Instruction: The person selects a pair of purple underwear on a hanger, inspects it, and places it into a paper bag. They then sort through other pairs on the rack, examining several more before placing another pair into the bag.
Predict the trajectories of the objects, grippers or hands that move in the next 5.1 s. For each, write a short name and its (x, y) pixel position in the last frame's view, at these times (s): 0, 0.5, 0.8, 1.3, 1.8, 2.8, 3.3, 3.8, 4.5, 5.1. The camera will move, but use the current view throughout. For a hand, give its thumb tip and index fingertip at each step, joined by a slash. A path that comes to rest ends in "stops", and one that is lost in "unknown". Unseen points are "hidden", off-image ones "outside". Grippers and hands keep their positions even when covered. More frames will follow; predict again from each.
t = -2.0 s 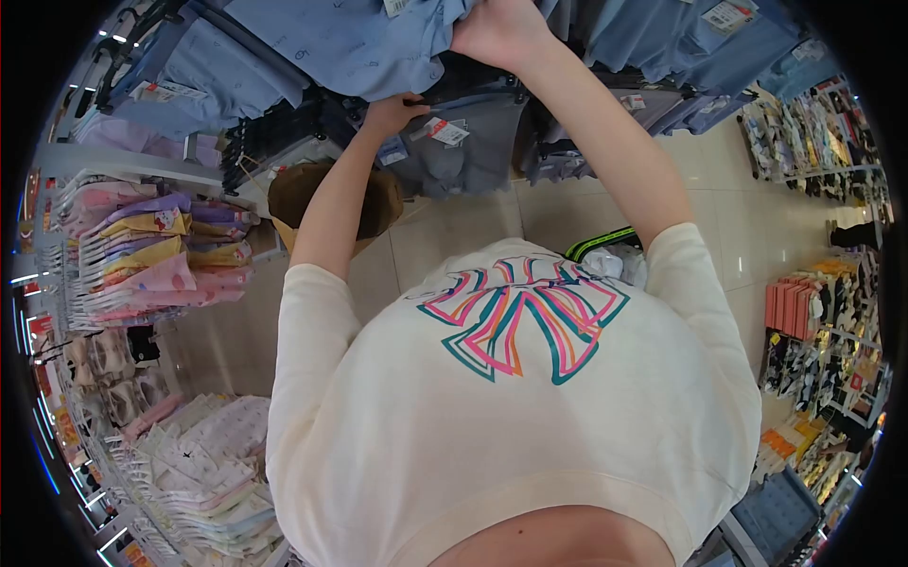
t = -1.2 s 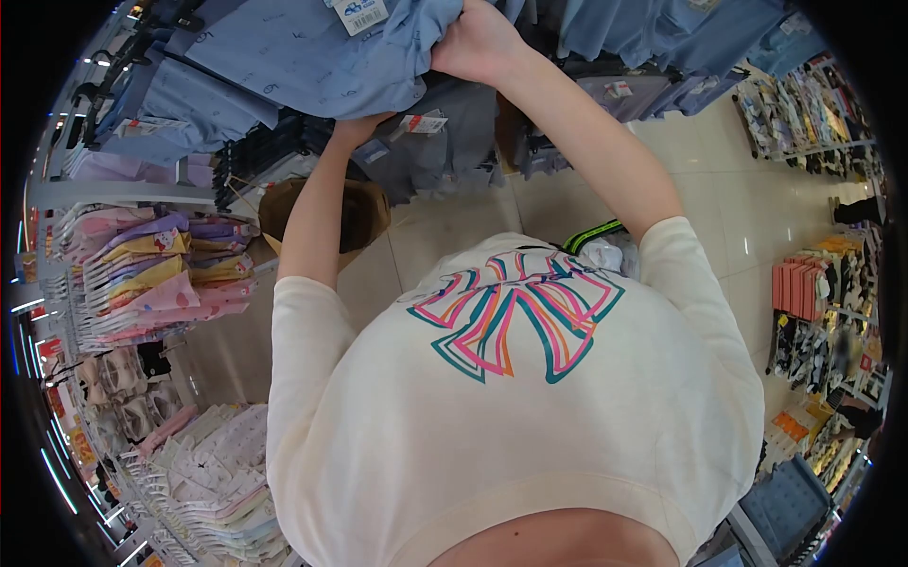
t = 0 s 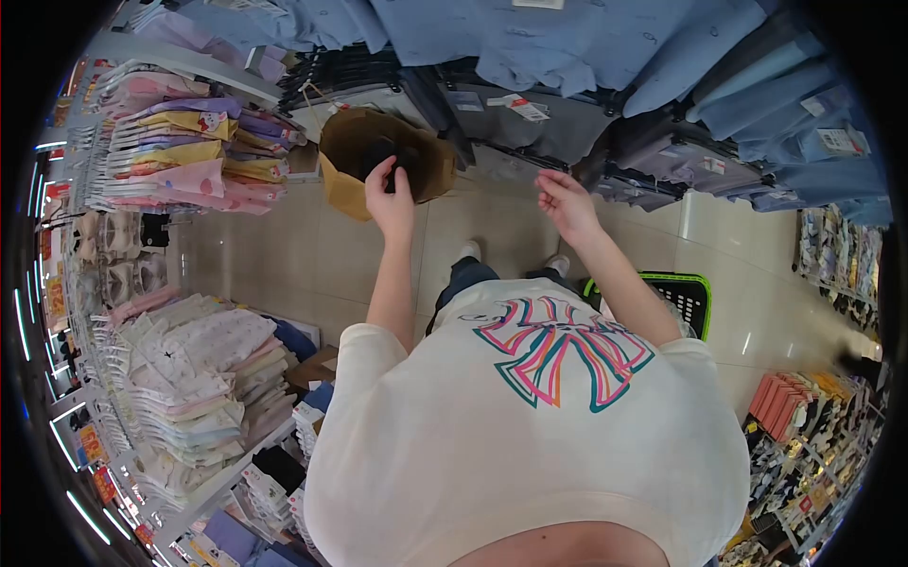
purple boxer briefs on hanger: hidden hidden hidden hidden hidden hidden (386, 111) (356, 112) (482, 177) (606, 235)
left hand: (400, 169)/(393, 159) (296, 158)/(297, 150) (306, 158)/(310, 152) (353, 114)/(354, 98) (372, 116)/(371, 100) (377, 125)/(384, 94) (369, 131)/(357, 108) (372, 133)/(364, 125) (382, 119)/(379, 109) (405, 85)/(400, 72)
right hand: (545, 178)/(541, 173) (383, 113)/(404, 90) (391, 110)/(407, 93) (400, 125)/(393, 121) (401, 131)/(417, 108) (397, 128)/(412, 114) (374, 125)/(378, 111) (383, 102)/(394, 91) (562, 217)/(563, 210) (664, 283)/(662, 277)

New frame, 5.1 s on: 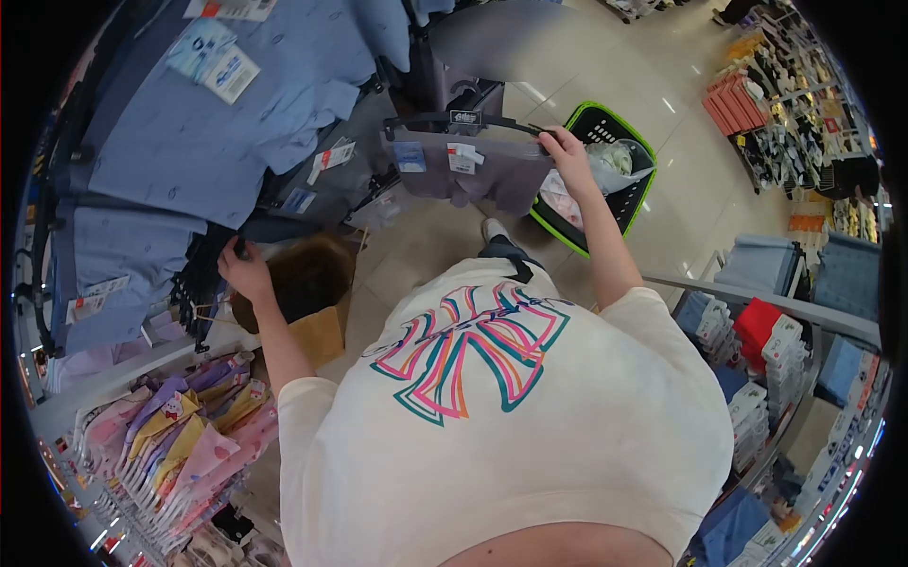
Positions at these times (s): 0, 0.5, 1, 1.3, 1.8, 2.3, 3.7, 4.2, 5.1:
purple boxer briefs on hanger: (468, 162) (524, 99) (536, 72) (554, 86) (537, 79) (507, 48) (483, 48) stops
black clip hanger: hidden hidden hidden hidden hidden hidden (421, 151) (365, 219) (352, 219)
left hand: (247, 242)/(235, 238) (306, 217)/(298, 209) (481, 20)/(473, 9) (476, 11)/(466, 4) (465, 67)/(456, 68) outside (379, 191)/(381, 199) (334, 263)/(330, 263) (320, 292)/(317, 292)
right hand: (541, 135)/(536, 135) (591, 57)/(580, 61) (602, 34)/(592, 37) (623, 49)/(612, 51) (597, 31)/(586, 34) outside (453, 114)/(451, 102) (404, 199)/(405, 189) (392, 218)/(398, 206)

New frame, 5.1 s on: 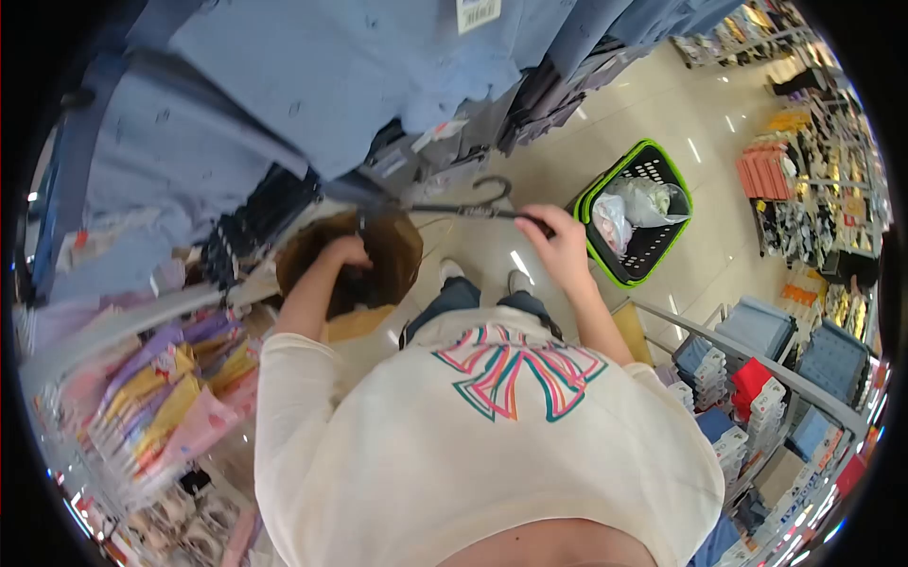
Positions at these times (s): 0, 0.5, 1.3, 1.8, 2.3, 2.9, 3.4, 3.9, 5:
black clip hanger: (475, 211) (520, 195) (702, 187) (661, 174) (670, 148) (689, 165) (648, 148) (747, 151) (766, 149)
purple boxer briefs with blue waistband: hidden (349, 281) (613, 282) (626, 283) (617, 248) (598, 253) (607, 229) (641, 195) (635, 206)
left hand: (368, 267)/(362, 266) (314, 270)/(303, 285) (575, 221)/(613, 220) (632, 259)/(627, 237) (564, 265)/(554, 260) (618, 245)/(627, 237) (605, 202)/(603, 190) (572, 239)/(560, 224) (580, 225)/(595, 215)
right hand: (523, 225)/(529, 214) (545, 235)/(544, 225) (635, 302)/(629, 274) (646, 261)/(640, 246) (664, 223)/(658, 218) (643, 248)/(640, 226) (628, 204)/(624, 193) (706, 146)/(705, 152) (700, 155)/(692, 145)

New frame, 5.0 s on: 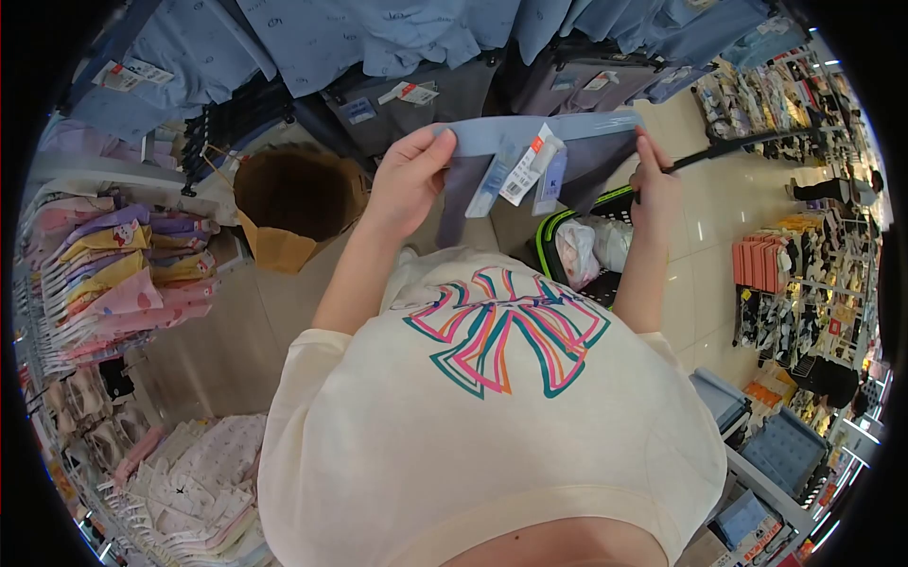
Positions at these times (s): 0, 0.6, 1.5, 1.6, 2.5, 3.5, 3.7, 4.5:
black clip hanger: (724, 147) (642, 117) (626, 152) (607, 145) (558, 111) (524, 131) (541, 144) (541, 196)
purple boxer briefs with blue waistband: (539, 159) (480, 201) (456, 215) (449, 214) (459, 205) (437, 178) (439, 172) (479, 210)
left hand: (444, 133)/(469, 134) (487, 153)/(502, 152) (468, 189)/(470, 171) (461, 185)/(461, 169) (445, 192)/(445, 179) (416, 161)/(410, 145) (419, 161)/(418, 141) (478, 177)/(471, 160)
right hand: (642, 141)/(637, 135) (517, 179)/(514, 166) (482, 187)/(488, 167) (474, 194)/(478, 167) (465, 192)/(462, 172) (594, 160)/(595, 157) (607, 169)/(608, 166) (491, 150)/(483, 135)

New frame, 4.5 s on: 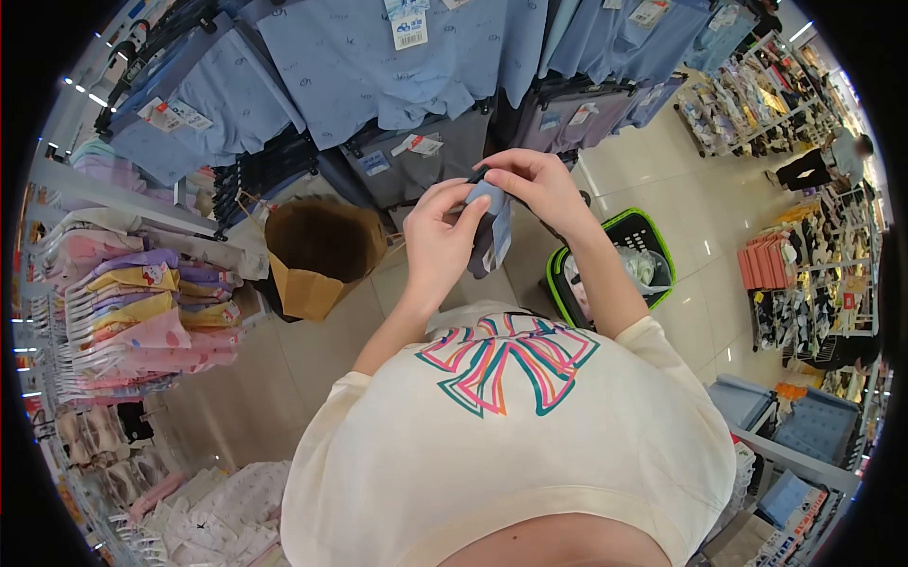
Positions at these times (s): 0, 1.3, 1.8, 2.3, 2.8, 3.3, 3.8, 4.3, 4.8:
black clip hanger: (536, 210) (558, 203) (571, 202) (566, 196) (556, 193) (546, 179) (561, 194) (452, 155) (437, 139)
purple boxer briefs with blue waistband: (488, 227) (499, 239) (505, 237) (502, 236) (493, 235) (472, 226) (452, 233) (450, 216) (468, 220)
left hand: (484, 198)/(477, 187) (491, 210)/(491, 195) (501, 205)/(498, 202) (497, 204)/(491, 201) (488, 203)/(483, 198) (460, 189)/(458, 180) (426, 184)/(430, 174) (340, 208)/(347, 202) (330, 210)/(346, 200)
right hand: (491, 177)/(484, 168) (517, 175)/(515, 177) (521, 176)/(519, 178) (512, 178)/(510, 177) (499, 178)/(497, 178) (543, 217)/(544, 203) (456, 194)/(432, 215) (522, 199)/(512, 181) (539, 193)/(548, 177)

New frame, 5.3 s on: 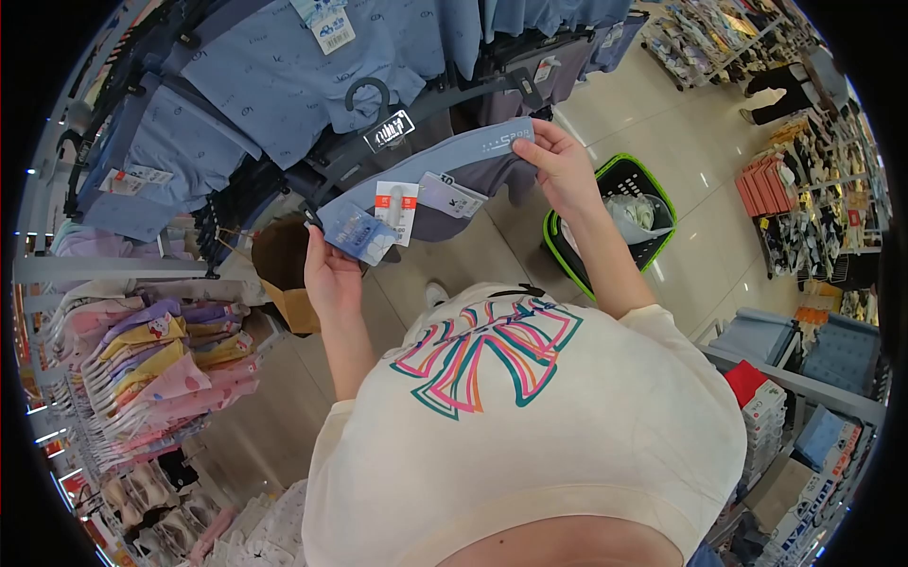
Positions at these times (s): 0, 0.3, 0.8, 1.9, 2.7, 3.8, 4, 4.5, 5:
black clip hanger: (389, 130) (389, 133) (391, 137) hidden (402, 148) (448, 168) (449, 170) (428, 162) (444, 172)
purple boxer briefs with blue waistband: (437, 191) (436, 189) (440, 183) (446, 180) (445, 183) (466, 197) (460, 203) (453, 210) (460, 214)
right hand: (519, 144)/(513, 123) (520, 140)/(520, 115) (527, 134)/(526, 114) (524, 138)/(528, 123) (524, 137)/(522, 123) (478, 171)/(475, 153) (476, 172)/(472, 154) (475, 166)/(475, 148) (475, 175)/(476, 156)

